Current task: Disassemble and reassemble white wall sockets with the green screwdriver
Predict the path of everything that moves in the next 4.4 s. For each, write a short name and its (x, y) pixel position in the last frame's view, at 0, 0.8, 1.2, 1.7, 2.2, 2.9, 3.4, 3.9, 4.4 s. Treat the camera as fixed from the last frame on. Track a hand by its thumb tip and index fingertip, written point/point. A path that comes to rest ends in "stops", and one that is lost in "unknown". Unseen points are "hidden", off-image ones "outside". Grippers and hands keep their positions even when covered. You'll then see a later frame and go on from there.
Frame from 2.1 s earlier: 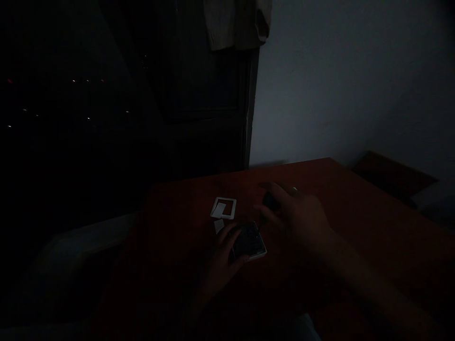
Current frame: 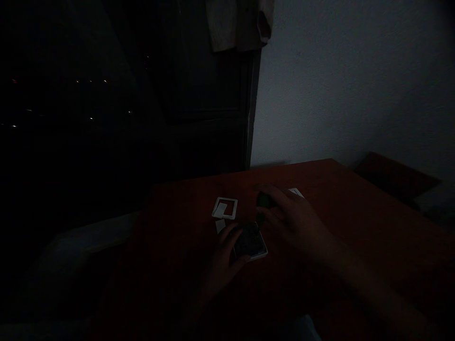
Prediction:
green screwdriver: (263, 206) (264, 207) (269, 205) (267, 205) (264, 206) (265, 206) (268, 206) (278, 210) (270, 225)
left hand: (244, 256)/(244, 231) (244, 255)/(244, 230) (245, 255)/(245, 231) (244, 255)/(244, 231) (243, 255)/(244, 230) (243, 255)/(244, 231) (243, 255)/(243, 231) (223, 243)/(223, 226) (192, 252)/(199, 249)
right hand: (263, 209)/(254, 189) (267, 206)/(256, 186) (265, 202)/(262, 185) (265, 205)/(260, 183) (262, 207)/(257, 185) (267, 209)/(257, 188) (258, 203)/(263, 191) (291, 197)/(295, 196) (285, 227)/(280, 225)

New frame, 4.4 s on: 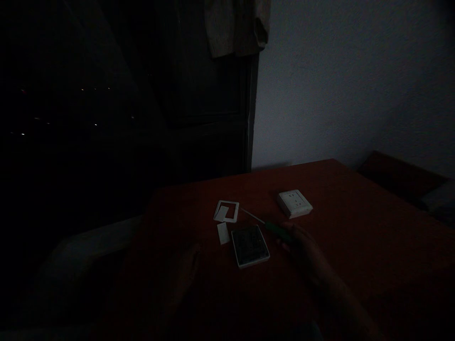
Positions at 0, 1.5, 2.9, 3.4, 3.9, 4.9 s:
green screwdriver: (272, 227) (272, 230) (271, 224) (276, 212) (266, 217) (268, 218)
left hand: (194, 255)/(202, 252) (236, 243)/(244, 241) (238, 253)/(238, 232) (243, 261)/(239, 232) stops
right hand: (287, 229)/(283, 227) (289, 230)/(282, 230) (287, 232)/(285, 227) (284, 204)/(284, 194) (263, 217)/(261, 207) (266, 219)/(264, 209)

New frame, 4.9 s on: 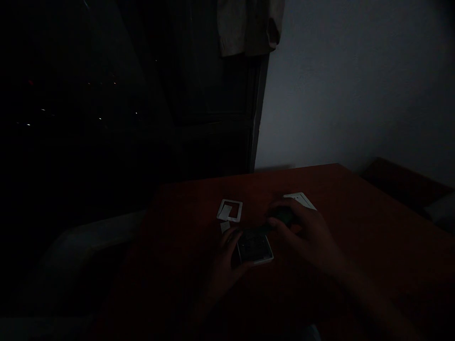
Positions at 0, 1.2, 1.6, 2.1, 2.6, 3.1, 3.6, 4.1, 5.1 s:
green screwdriver: (274, 220) (249, 213) (249, 211) (250, 210) (248, 213) (245, 214) (247, 211) (247, 214) (247, 211)
right hand: (272, 220)/(270, 210) (245, 216)/(241, 196) (243, 214)/(242, 192) (249, 214)/(241, 187) (251, 221)/(239, 186) (240, 220)/(233, 197) (244, 216)/(237, 192) (250, 219)/(235, 189) (244, 215)/(240, 190)

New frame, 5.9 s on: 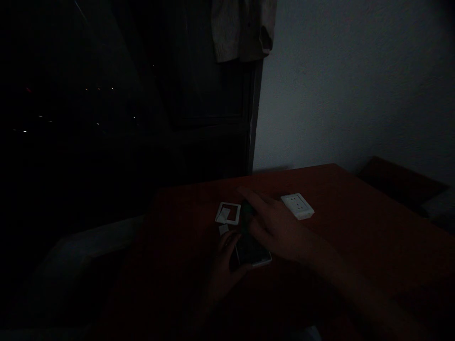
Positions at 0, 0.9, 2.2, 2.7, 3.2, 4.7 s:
green screwdriver: (245, 216) (244, 215) (244, 217) (245, 217) (246, 215) (274, 211)
left hand: (244, 263)/(241, 234) (245, 264)/(242, 234) (245, 264)/(242, 234) (245, 264)/(242, 234) (246, 264)/(241, 234) (238, 256)/(234, 231)
right hand: (249, 219)/(236, 190) (245, 219)/(234, 194) (247, 223)/(233, 198) (249, 223)/(234, 197) (234, 218)/(242, 205) (285, 200)/(288, 203)

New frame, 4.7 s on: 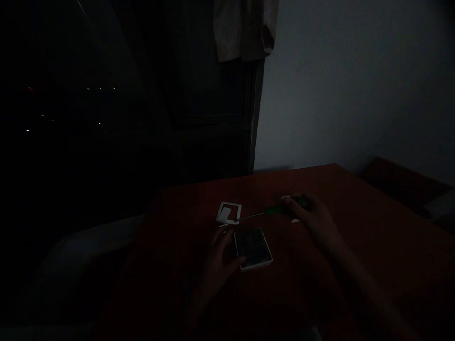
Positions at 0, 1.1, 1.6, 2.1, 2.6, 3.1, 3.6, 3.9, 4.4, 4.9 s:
green screwdriver: (274, 210) (271, 230) (276, 229) (270, 230) (268, 231) (267, 229) (265, 227) (267, 227) (269, 229) (268, 232)
white switch rocker: (225, 228) (240, 238) (262, 241) stops
left hand: (238, 255)/(235, 230) (234, 249)/(234, 228) (256, 258)/(258, 231) (256, 259)/(257, 231) (256, 250)/(256, 231) (251, 242)/(250, 228) (251, 241)/(250, 228) (252, 241)/(250, 228) (224, 214)/(223, 209) (226, 215)/(224, 213)
right hand: (285, 199)/(288, 202) (276, 230)/(268, 228) (267, 234)/(265, 238) (259, 238)/(263, 240) (258, 239)/(259, 237) (258, 238)/(259, 236) (258, 235)/(259, 235) (258, 232)/(258, 234) (260, 235)/(259, 234) (256, 241)/(259, 236)

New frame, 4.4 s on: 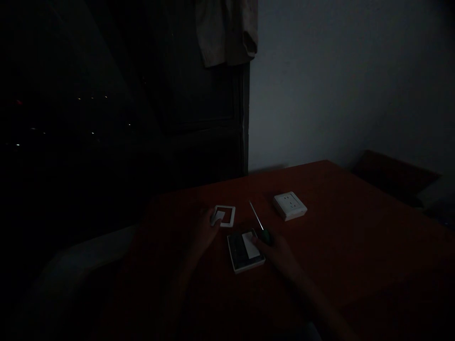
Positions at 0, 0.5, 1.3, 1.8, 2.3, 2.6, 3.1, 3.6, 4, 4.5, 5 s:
white switch rocker: (218, 218) (221, 216) (226, 226) (240, 246) stops
left hand: (218, 218)/(218, 212) (221, 218)/(219, 217) (224, 223)/(225, 216) (236, 246)/(236, 234) (239, 247)/(238, 234) (238, 248)/(235, 233) (238, 245)/(233, 232) (239, 241)/(235, 232) stops
right hand: (254, 236)/(254, 236) (250, 243)/(254, 238) (250, 243)/(253, 238) (251, 242)/(253, 238) (251, 242)/(253, 238) (251, 242)/(253, 239) (246, 242)/(252, 234) (245, 240)/(253, 232) (250, 236)/(252, 234) stops

